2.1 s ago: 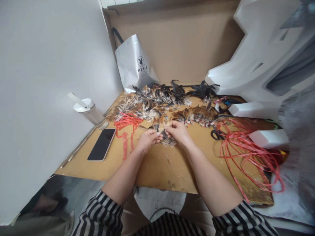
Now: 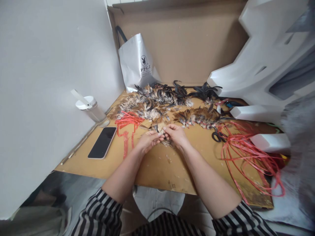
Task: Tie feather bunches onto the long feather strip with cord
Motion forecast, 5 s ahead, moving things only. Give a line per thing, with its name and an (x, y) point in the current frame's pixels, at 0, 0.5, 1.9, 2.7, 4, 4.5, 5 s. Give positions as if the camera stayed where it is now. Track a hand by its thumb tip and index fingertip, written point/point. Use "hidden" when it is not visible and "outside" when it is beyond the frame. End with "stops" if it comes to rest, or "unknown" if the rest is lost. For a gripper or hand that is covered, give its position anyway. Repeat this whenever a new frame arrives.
small bunch of brown feathers: (159, 127) (159, 125) (158, 125) (158, 125) (160, 125) (156, 124) (150, 120)
left hand: (162, 134)/(163, 134) (161, 132)/(160, 133) (161, 132)/(161, 132) (163, 135)/(164, 138) (163, 137)/(165, 139) (158, 131)/(159, 133) (152, 127)/(153, 128)
right hand: (163, 127)/(165, 130) (161, 130)/(163, 132) (161, 129)/(165, 130) (161, 131)/(165, 134) (161, 132)/(166, 136) (163, 130)/(163, 131) (167, 138)/(167, 139)

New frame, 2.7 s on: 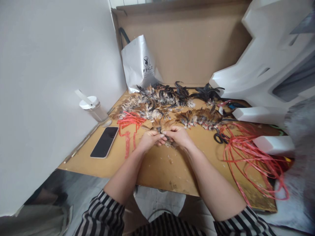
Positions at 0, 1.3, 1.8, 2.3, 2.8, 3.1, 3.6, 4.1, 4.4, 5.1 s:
small bunch of brown feathers: (160, 126) (162, 126) (158, 124) (152, 121) (154, 122) (160, 126) (157, 125) (159, 126) stops
left hand: (164, 136)/(165, 138) (165, 137)/(167, 140) (160, 131)/(161, 134) (154, 127)/(155, 128) (157, 129)/(158, 129) (162, 134)/(165, 134) (158, 132)/(159, 131) (161, 134)/(164, 132) stops
right hand: (163, 132)/(167, 135) (163, 133)/(168, 136) (165, 130)/(165, 132) (169, 138)/(169, 140) (169, 129)/(172, 131) (165, 129)/(169, 132) (167, 129)/(165, 128) (166, 128)/(171, 132) (164, 129)/(168, 133) (165, 130)/(167, 132)

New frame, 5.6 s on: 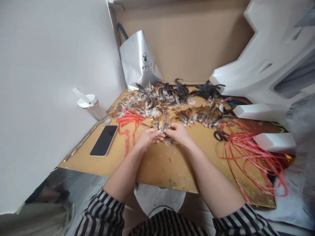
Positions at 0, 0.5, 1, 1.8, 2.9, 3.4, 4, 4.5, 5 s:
small bunch of brown feathers: (160, 125) (160, 124) (160, 124) (160, 124) (151, 118) (150, 119) (154, 121) stops
left hand: (162, 131)/(163, 134) (162, 131)/(162, 133) (163, 132)/(163, 133) (164, 133)/(165, 135) (155, 126)/(156, 126) (154, 126)/(156, 126) (157, 128)/(159, 127) stops
right hand: (164, 131)/(166, 132) (163, 130)/(166, 131) (162, 130)/(166, 131) (162, 129)/(167, 131) (167, 128)/(167, 129) (171, 138)/(170, 140) (170, 122)/(170, 124) (163, 128)/(163, 129) (163, 131)/(162, 132)

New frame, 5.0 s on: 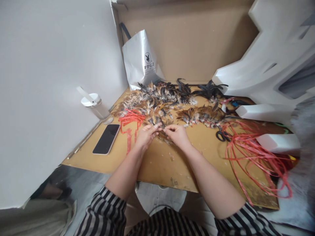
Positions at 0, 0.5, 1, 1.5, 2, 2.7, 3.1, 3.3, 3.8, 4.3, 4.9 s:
small bunch of brown feathers: (155, 120) (154, 120) (154, 120) (155, 119) (155, 119) (158, 121) (159, 121) (160, 121) (161, 121) stops
left hand: (159, 126)/(160, 126) (157, 126)/(158, 126) (158, 126)/(159, 124) (157, 126)/(158, 125) (158, 126)/(158, 125) (162, 128)/(162, 129) (162, 129)/(162, 130) (162, 129)/(161, 131) (164, 130)/(164, 131) (164, 130)/(164, 131) (165, 132)/(166, 136)

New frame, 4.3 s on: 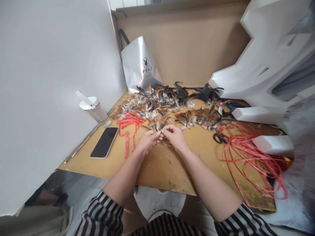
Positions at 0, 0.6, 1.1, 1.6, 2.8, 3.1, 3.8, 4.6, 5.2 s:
small bunch of brown feathers: (159, 125) (161, 125) (162, 127) (164, 128) (152, 124) (152, 124) (161, 128) stops
left hand: (161, 133)/(162, 134) (163, 135)/(164, 138) (164, 138)/(163, 142) (165, 139)/(166, 141) (154, 128)/(156, 130) (155, 128)/(156, 130) (163, 135)/(165, 135) (165, 136)/(165, 137) (165, 135)/(165, 137)
right hand: (162, 131)/(163, 131) (161, 131)/(166, 134) (161, 135)/(163, 139) (162, 136)/(163, 137) (169, 143)/(167, 144) (172, 142)/(171, 144) (167, 131)/(168, 131) stops

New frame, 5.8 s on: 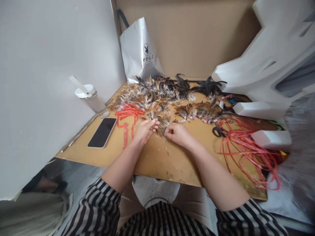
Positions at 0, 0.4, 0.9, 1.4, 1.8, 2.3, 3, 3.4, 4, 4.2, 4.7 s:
small bunch of brown feathers: (153, 115) (152, 114) (161, 119) (161, 119) (156, 117) (154, 116) (158, 118) (158, 120) (160, 120) stops
left hand: (156, 121)/(157, 120) (155, 120)/(157, 119) (163, 127)/(166, 127) (164, 127)/(166, 128) (161, 123)/(161, 124) (159, 122)/(160, 122) (161, 124)/(162, 124) (163, 128)/(164, 128) (162, 126)/(164, 126) (164, 127)/(166, 127) (165, 128)/(164, 129)
right hand: (168, 134)/(167, 135) (165, 135)/(165, 138) (166, 123)/(166, 124) (164, 123)/(166, 123) (166, 127)/(166, 127) (170, 132)/(169, 134) (169, 126)/(170, 128) (171, 121)/(175, 124) (166, 123)/(168, 125) stops

